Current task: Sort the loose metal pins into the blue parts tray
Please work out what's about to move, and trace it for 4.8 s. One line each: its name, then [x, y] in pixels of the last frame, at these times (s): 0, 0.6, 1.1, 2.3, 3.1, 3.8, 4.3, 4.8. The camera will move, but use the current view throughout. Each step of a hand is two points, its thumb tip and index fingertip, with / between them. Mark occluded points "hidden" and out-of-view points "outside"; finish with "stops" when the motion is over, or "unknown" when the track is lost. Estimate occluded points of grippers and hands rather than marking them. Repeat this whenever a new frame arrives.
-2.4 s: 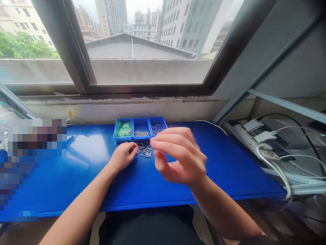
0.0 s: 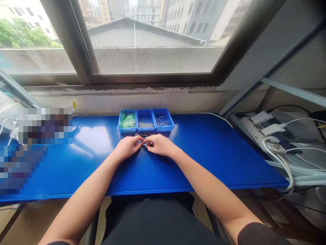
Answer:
left hand: [141, 144]/[143, 143] [142, 141]/[143, 142] [140, 136]/[140, 135] stops
right hand: [149, 147]/[143, 145] [148, 138]/[147, 138] [146, 135]/[145, 135] stops

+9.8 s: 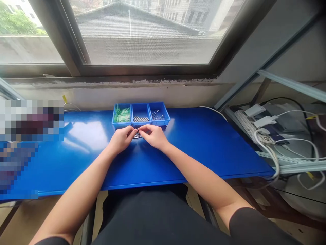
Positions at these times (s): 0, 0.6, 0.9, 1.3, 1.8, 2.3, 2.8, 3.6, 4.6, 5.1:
small metal pin: [138, 129] [139, 130] [139, 130] [139, 131] [138, 129] [137, 129] [140, 129] [156, 118] hidden hidden
right hand: [139, 132]/[138, 131] [140, 132]/[138, 132] [140, 131]/[140, 132] [139, 130]/[141, 130] [140, 128]/[141, 128] [139, 131]/[138, 130] [139, 127]/[142, 136] [154, 117]/[156, 117] [154, 139]/[149, 140] [147, 136]/[146, 137]

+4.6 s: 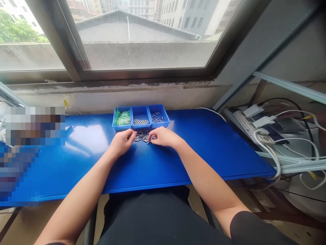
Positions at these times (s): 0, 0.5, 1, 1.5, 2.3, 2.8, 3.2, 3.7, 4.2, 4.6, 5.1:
small metal pin: [149, 142] [145, 137] [139, 134] [139, 134] [139, 132] stops
right hand: [154, 141]/[149, 142] [147, 138]/[146, 139] [139, 136]/[140, 136] [139, 137]/[137, 134] [141, 132]/[140, 131] stops

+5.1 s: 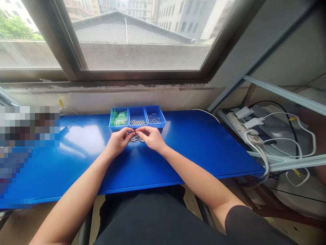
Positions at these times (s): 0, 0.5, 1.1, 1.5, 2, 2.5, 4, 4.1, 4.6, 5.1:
left hand: [134, 135]/[133, 134] [134, 135]/[133, 135] [134, 135]/[134, 135] [132, 133]/[130, 141] [134, 136]/[134, 135] [132, 133]/[132, 134] stops

